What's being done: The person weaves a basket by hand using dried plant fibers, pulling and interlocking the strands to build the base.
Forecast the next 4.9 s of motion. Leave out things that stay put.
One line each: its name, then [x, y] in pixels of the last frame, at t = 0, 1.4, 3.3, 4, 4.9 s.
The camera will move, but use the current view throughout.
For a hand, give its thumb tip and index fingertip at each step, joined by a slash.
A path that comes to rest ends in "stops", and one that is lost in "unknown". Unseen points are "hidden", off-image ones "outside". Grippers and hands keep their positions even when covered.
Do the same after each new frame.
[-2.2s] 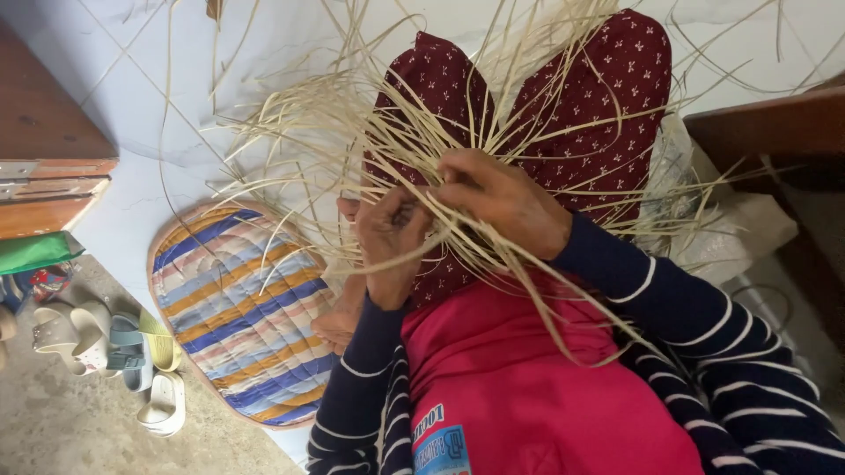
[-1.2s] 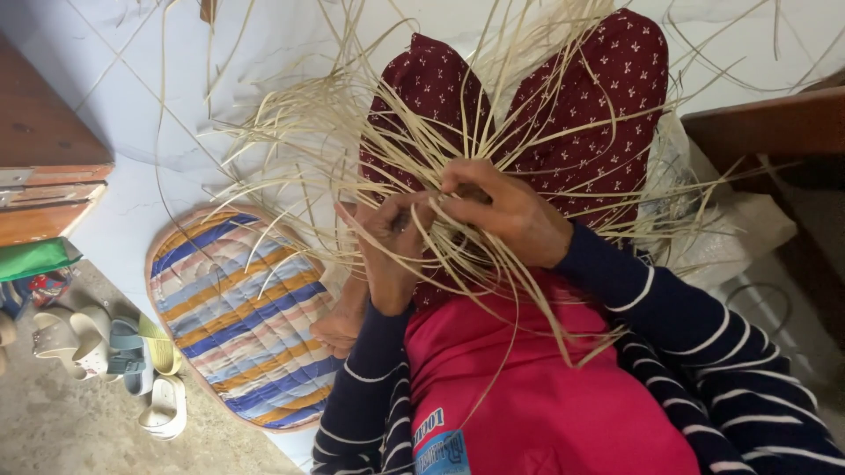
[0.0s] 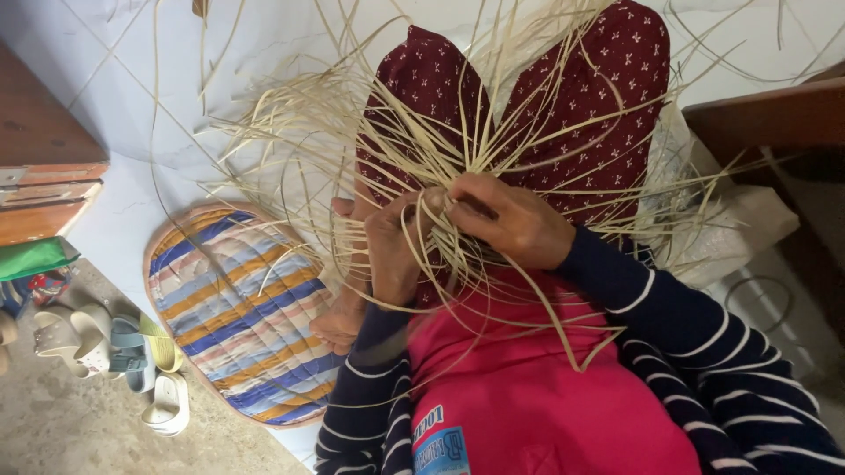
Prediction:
partly woven fiber basket base: [449, 211] [452, 212] [430, 149] stops
left hand: [451, 192]/[450, 194] [406, 163]/[403, 162] [337, 217]/[351, 214] [332, 220]/[346, 214] [118, 269]/[102, 274]
right hand: [456, 213]/[447, 216] [484, 267]/[469, 279] outside outside outside

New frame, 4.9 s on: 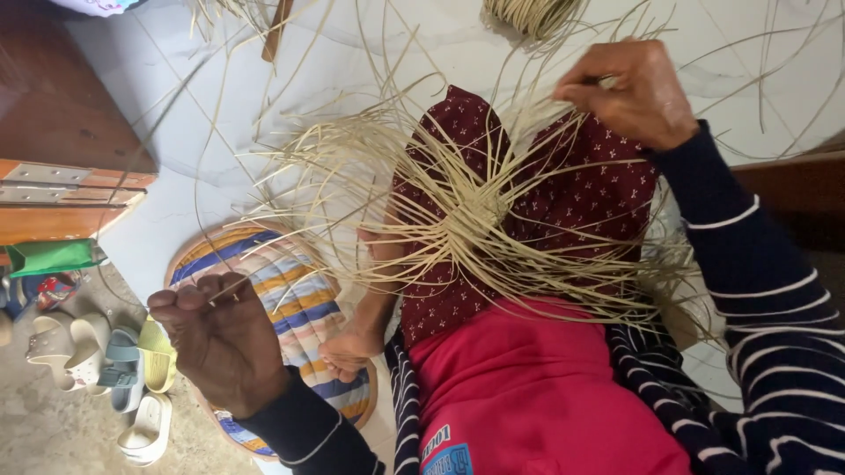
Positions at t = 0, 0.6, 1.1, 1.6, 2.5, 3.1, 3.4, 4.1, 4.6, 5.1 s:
partly woven fiber basket base: [478, 211] [478, 211] [478, 211] [478, 211] [478, 211] [478, 211] [478, 211] [478, 211] [482, 232] [483, 234]
single dried fiber strand: [389, 195] [434, 167] [423, 185] [435, 190] [387, 243] [426, 223] [354, 231] [463, 209] [458, 228] [460, 234]
left hand: [182, 301]/[167, 304] [162, 291]/[151, 293] [385, 218]/[389, 211] [429, 228]/[433, 225] [385, 243]/[378, 249] [379, 221]/[374, 231] [198, 271]/[206, 276] [451, 226]/[448, 228] [458, 235]/[458, 235] [452, 231]/[460, 227]
right hand: [551, 92]/[555, 96] [682, 17]/[692, 25] [483, 178]/[464, 143] [436, 174]/[430, 165] [689, 38]/outside [478, 207]/[475, 217] [476, 191]/[479, 202] [476, 202]/[480, 206] [485, 228]/[472, 225] [473, 247]/[466, 241]

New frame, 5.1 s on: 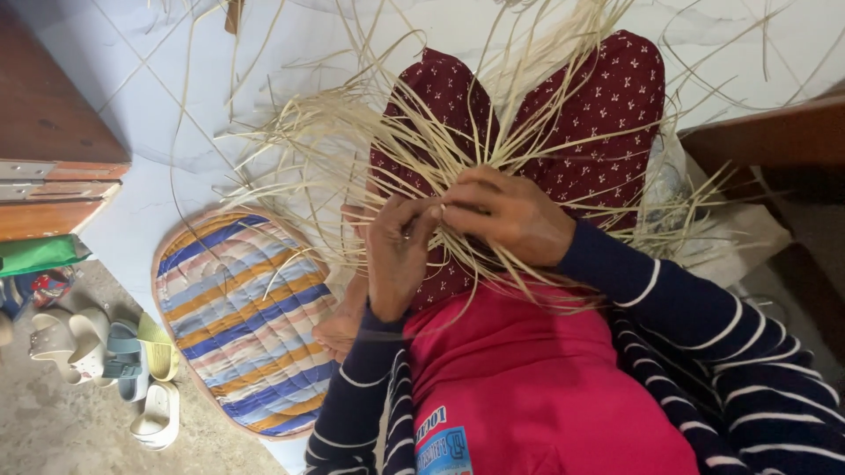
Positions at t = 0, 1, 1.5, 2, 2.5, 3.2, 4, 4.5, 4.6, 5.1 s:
partly woven fiber basket base: [456, 211] [461, 209] [452, 213] [452, 215] [452, 217] [450, 213] [465, 182] [452, 174] stops
single dried fiber strand: [440, 211] [503, 312] [535, 287] [541, 304] [544, 309] hidden hidden hidden hidden hidden
left hand: [432, 208]/[441, 204] [434, 206]/[434, 211] [442, 210]/[436, 207] [430, 203]/[433, 198] [441, 217]/[435, 222] [228, 127]/[257, 129] [400, 180]/[422, 193] [319, 210]/[335, 209] [322, 208]/[338, 208] [328, 216]/[341, 215]
right hand: [454, 224]/[445, 218] [451, 225]/[438, 219] [445, 192]/[419, 179] [449, 228]/[437, 221] [423, 183]/[428, 203] [462, 275]/[488, 287] [658, 230]/[655, 245] outside outside [498, 25]/[508, 14]

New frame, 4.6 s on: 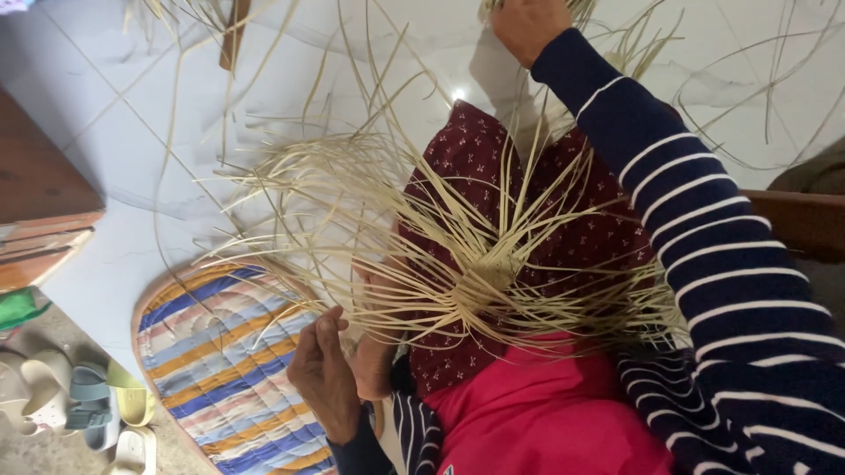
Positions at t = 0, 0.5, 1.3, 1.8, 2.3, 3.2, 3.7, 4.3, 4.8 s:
single dried fiber strand: hidden [479, 43] [394, 272] [391, 281] [585, 250] [463, 302] [573, 257] [474, 309] [351, 315]
left hand: [323, 320]/[339, 310] [332, 336]/[344, 325] [236, 402]/[220, 418] [140, 466]/[114, 474] [93, 464]/[129, 434] [427, 345]/[423, 346] [256, 357]/[255, 368] [471, 299]/[461, 309] [160, 366]/[165, 370]
right hand: [520, 9]/[512, 20] [493, 93]/[505, 84] [505, 184]/[501, 190] [610, 101]/[618, 111] [719, 61]/[720, 86] [505, 299]/[496, 279] outside [482, 327]/[487, 327] [525, 257]/[527, 265]

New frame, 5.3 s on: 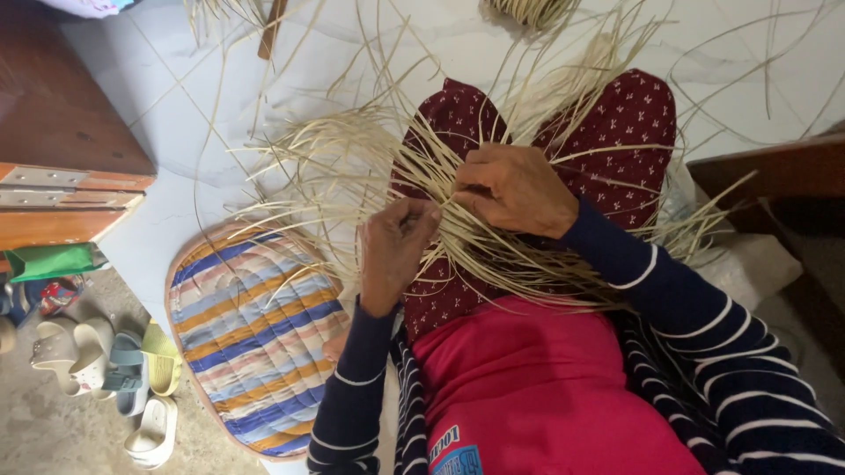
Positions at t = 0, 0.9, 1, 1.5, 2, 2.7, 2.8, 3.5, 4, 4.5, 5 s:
single dried fiber strand: [445, 202] [441, 209] [441, 207] [441, 215] [441, 217] [446, 211] [547, 236] [548, 280] [556, 303] hidden hidden
left hand: [440, 212]/[439, 214] [433, 207]/[439, 208] [433, 209]/[436, 207] [431, 214]/[438, 211] [441, 215]/[447, 219] [442, 223]/[444, 225] [441, 221]/[443, 225] [448, 210]/[448, 213] [448, 220]/[450, 221] [419, 185]/[424, 181] [440, 201]/[433, 223]
right hand: [455, 193]/[460, 191] [453, 232]/[443, 223] [453, 218]/[439, 212] [452, 230]/[440, 225] [452, 230]/[440, 226] [442, 201]/[438, 205] [445, 201]/[440, 207] [478, 234]/[465, 232] [447, 212]/[439, 209] [453, 273]/[452, 278] [465, 286]/[473, 280]

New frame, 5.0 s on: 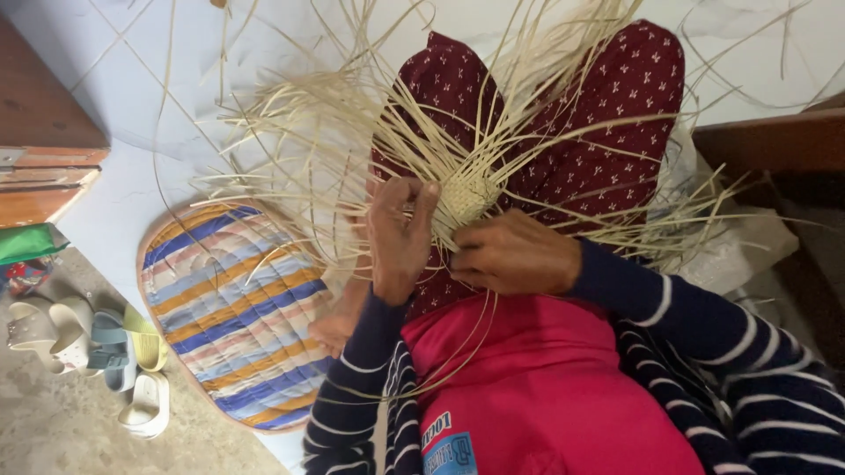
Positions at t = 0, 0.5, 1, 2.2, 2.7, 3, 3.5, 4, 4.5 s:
partly woven fiber basket base: [463, 201] [482, 184] [440, 162] stops
single dried fiber strand: hidden hidden hidden [391, 118] [391, 111] outside [379, 104] [411, 133] [351, 193]
left hand: [432, 185]/[424, 209] [440, 186]/[440, 198] [329, 216]/[340, 213] [183, 226]/[181, 230] [86, 249]/[69, 251] [29, 287]/[20, 287] [381, 166]/[383, 165] [285, 177]/[287, 177] [344, 188]/[343, 195]
right hand: [461, 276]/[469, 269] [725, 196]/[766, 207] outside outside outside outside [408, 98]/[394, 47] [575, 38]/[573, 59] outside

